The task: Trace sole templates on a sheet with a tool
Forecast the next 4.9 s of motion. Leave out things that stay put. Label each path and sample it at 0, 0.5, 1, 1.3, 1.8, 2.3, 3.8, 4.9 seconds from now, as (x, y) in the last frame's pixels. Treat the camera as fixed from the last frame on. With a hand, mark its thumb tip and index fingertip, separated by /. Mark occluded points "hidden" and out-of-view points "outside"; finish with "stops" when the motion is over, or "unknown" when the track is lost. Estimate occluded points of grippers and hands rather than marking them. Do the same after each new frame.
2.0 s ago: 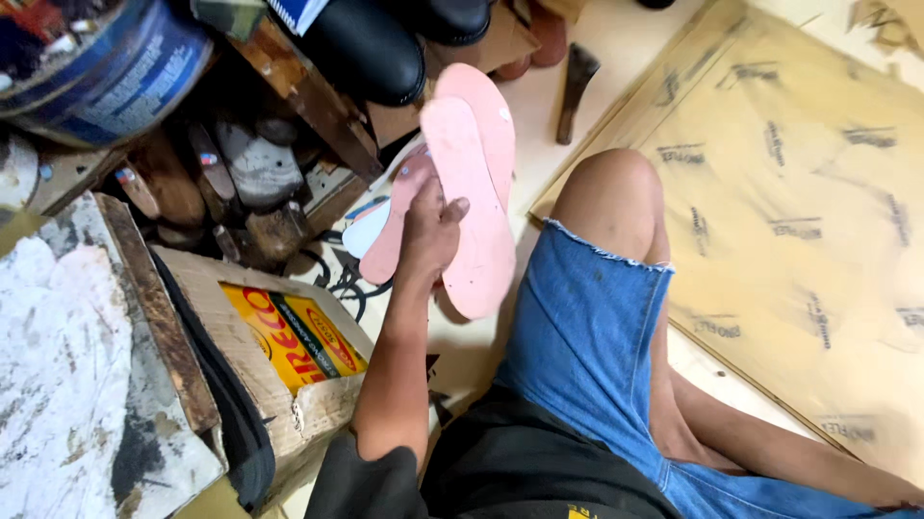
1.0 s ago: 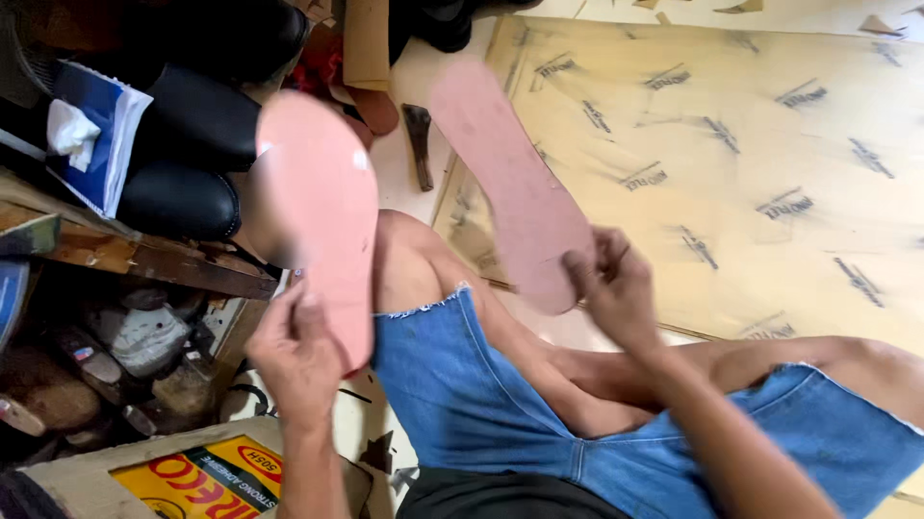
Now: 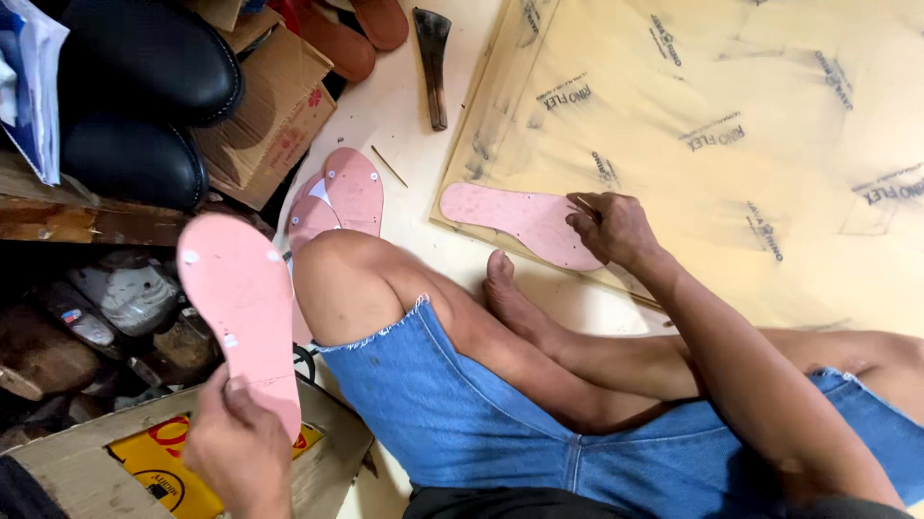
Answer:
light pink sole template: (523, 222) (524, 218) (524, 219) (521, 220) (519, 217) (518, 217) (516, 218) (553, 107)
darker pink sole template with white stickers: (245, 320) (364, 140) (536, 150) (536, 163) stops
thin tracing pen: (580, 203) (616, 193) (658, 180) hidden hidden hidden hidden hidden
left hand: (234, 384)/(231, 365) (399, 204)/(389, 204) (472, 217)/(471, 202) (452, 219)/(449, 159) (445, 186)/(457, 156) (435, 206)/(433, 170) (438, 192)/(432, 182) (481, 119)/(488, 101)
right hand: (575, 215)/(579, 206) (565, 212)/(591, 198) (607, 205)/(618, 172) (603, 197)/(611, 166) (597, 189)/(617, 167) (585, 258)/(612, 218) (588, 250)/(606, 236) (627, 126)/(649, 117)

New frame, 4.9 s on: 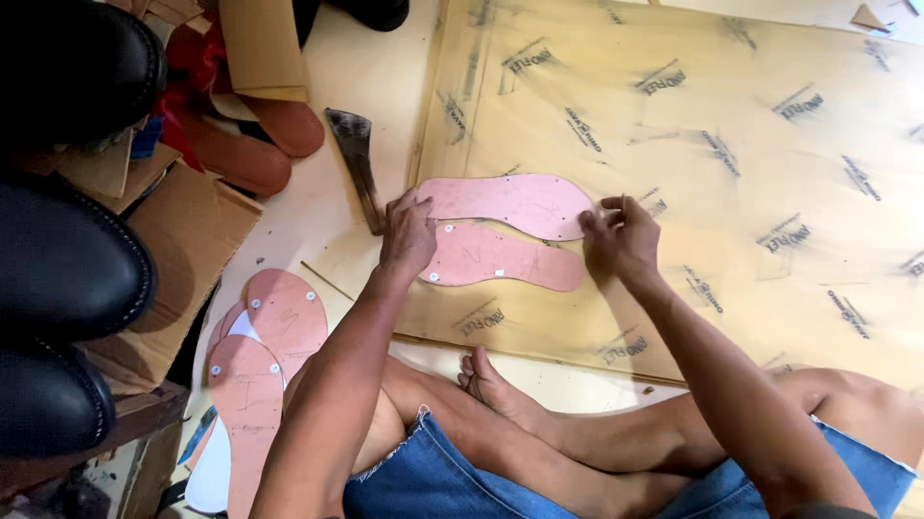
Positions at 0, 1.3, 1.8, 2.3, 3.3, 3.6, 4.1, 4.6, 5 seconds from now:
light pink sole template: (502, 202) (523, 186) (523, 183) (524, 182) (553, 154) (549, 51) (538, 43) (541, 41) outside
darker pink sole template with white stickers: (498, 259) (511, 145) (510, 142) (512, 144) (517, 142) stops
thin tracing pen: hidden (621, 131) (630, 126) (640, 129) hidden hidden (635, 69) (622, 76) hidden
left hand: (430, 221)/(432, 201) (447, 199)/(440, 171) (443, 202)/(449, 164) (444, 200)/(453, 158) (434, 181)/(458, 157) (455, 182)/(458, 160) stops
right hand: (583, 218)/(599, 208) (575, 164)/(585, 146) (577, 157)/(592, 147) (584, 156)/(597, 148) (640, 185)/(635, 183) (628, 101)/(628, 101) (602, 96)/(602, 96) (601, 97)/(606, 98) (590, 148)/(610, 136)

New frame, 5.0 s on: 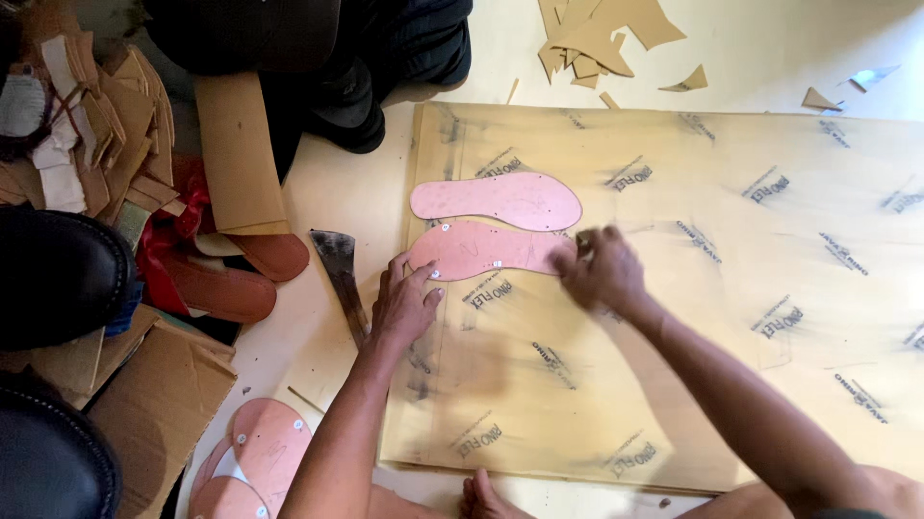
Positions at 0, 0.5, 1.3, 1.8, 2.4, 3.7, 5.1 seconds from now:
light pink sole template: (497, 199) (497, 199) (497, 199) (497, 199) (497, 199) (511, 225) outside
darker pink sole template with white stickers: (491, 249) (509, 195) (496, 155) (496, 153) (500, 152) (387, 277) outside
thin tracing pen: hidden hidden (600, 133) (606, 133) (609, 133) hidden (763, 420)
left hand: (436, 291)/(433, 268) (434, 270)/(401, 249) (444, 288)/(414, 255) (444, 289)/(414, 257) (443, 289)/(414, 257) (399, 278)/(372, 271) outside
right hand: (561, 251)/(580, 236) (588, 198)/(605, 184) (560, 165)/(569, 163) (562, 159)/(571, 158) (562, 156)/(573, 160) (519, 248)/(534, 239) (720, 436)/(715, 427)

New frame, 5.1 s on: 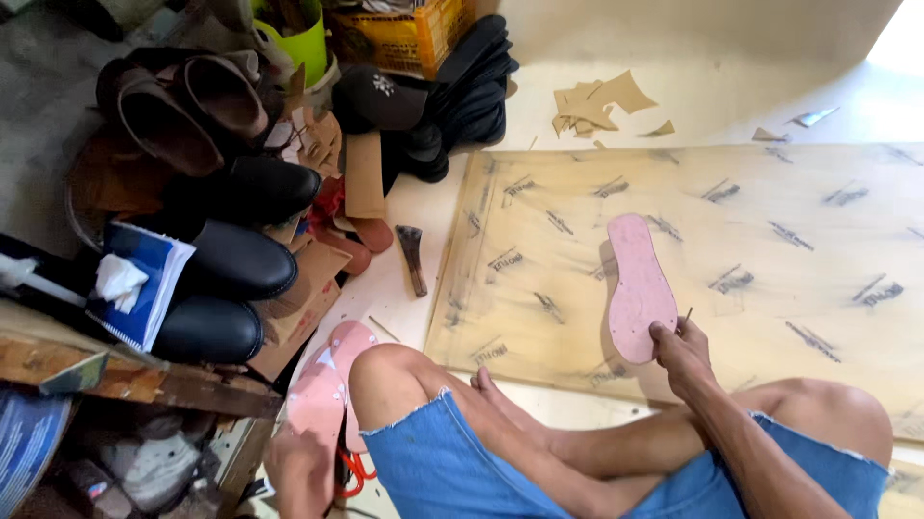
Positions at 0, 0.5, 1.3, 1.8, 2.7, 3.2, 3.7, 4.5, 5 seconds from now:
light pink sole template: (638, 288) (853, 261) (916, 360) (920, 376) (915, 352) outside outside (567, 296) (530, 314)
large tan printed sheet: (686, 274) (686, 274) (700, 279) (702, 272) (687, 289) (725, 267) (711, 249) (647, 252) (647, 252)
thin tracing pen: (687, 314) outside outside outside outside hidden hidden (472, 274) (464, 282)
left hand: (305, 432)/(301, 429) (475, 306)/(456, 286) (439, 305)/(427, 297) (445, 294)/(445, 288) (450, 307)/(434, 291) (473, 313)/(460, 294) (497, 311)/(494, 301) (497, 312)/(498, 287) (497, 325)/(506, 287)
right hand: (657, 327)/(658, 327) (868, 326)/(874, 322) outside outside/(914, 449) (898, 405)/(885, 415) outside outside (582, 335)/(596, 312) (542, 350)/(557, 321)

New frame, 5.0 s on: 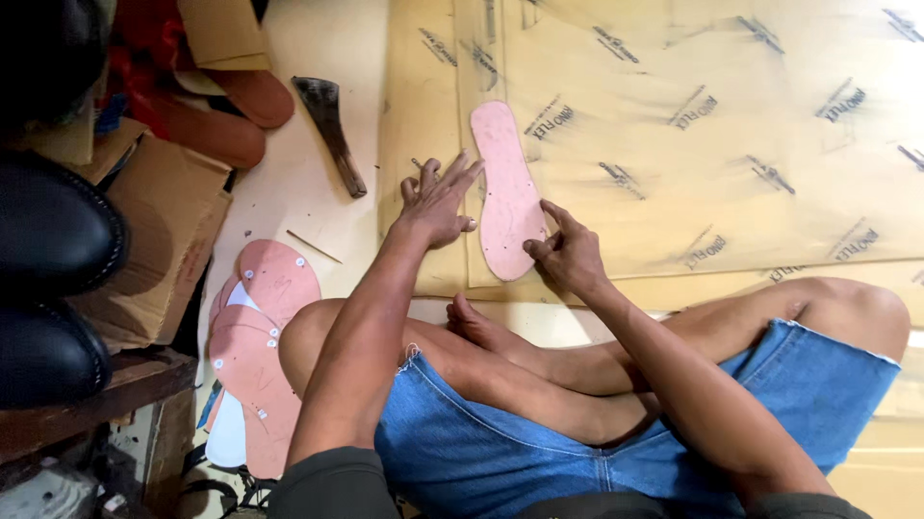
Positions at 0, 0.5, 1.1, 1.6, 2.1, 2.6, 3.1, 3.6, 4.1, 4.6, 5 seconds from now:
light pink sole template: (507, 192) (540, 197) (561, 192) (533, 167) (475, 171) (473, 171) (463, 168) (461, 167) (461, 168) (459, 168) (470, 169)
thin tracing pen: (417, 164) hidden hidden (420, 149) (411, 142) hidden hidden hidden hidden hidden hidden
left hand: (471, 224)/(478, 166) (478, 214)/(488, 173) (486, 215)/(487, 166) (467, 173)/(445, 136) (469, 168)/(472, 122) (467, 174)/(474, 127) (465, 183)/(472, 128) (463, 185)/(470, 125) (464, 189)/(472, 127) (464, 185)/(473, 132) (476, 177)/(477, 132)
right hand: (528, 246)/(544, 204) (531, 236)/(548, 197) (529, 232)/(542, 187) (549, 213)/(556, 197) (516, 225)/(528, 182) (518, 224)/(531, 186) (509, 227)/(524, 185) (510, 217)/(526, 183) (512, 221)/(527, 188) stops

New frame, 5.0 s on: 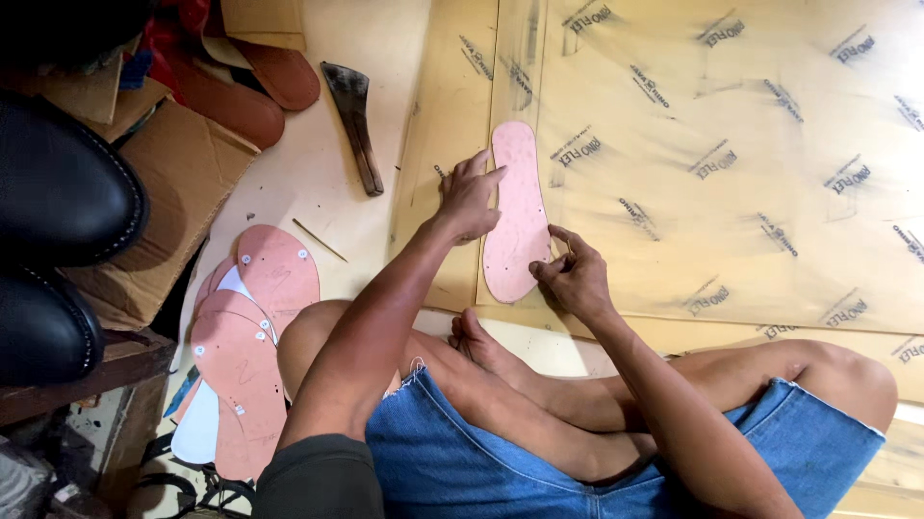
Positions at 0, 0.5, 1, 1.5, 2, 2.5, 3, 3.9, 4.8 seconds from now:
thin tracing pen: hidden hidden hidden (605, 202) (495, 225) (490, 149) hidden hidden hidden
left hand: (498, 215)/(504, 171) (507, 207)/(505, 163) (502, 225)/(510, 170) (503, 236)/(511, 193) (552, 272)/(547, 260) (540, 267)/(520, 211) (510, 245)/(516, 166) (514, 248)/(517, 163) (495, 229)/(516, 184)
right hand: (534, 269)/(551, 232) (534, 268)/(550, 232) (533, 269)/(549, 232) (580, 214)/(586, 207) (504, 210)/(499, 220) (495, 148)/(501, 151) (549, 173)/(547, 184) (504, 303)/(491, 296) (510, 123)/(499, 125)

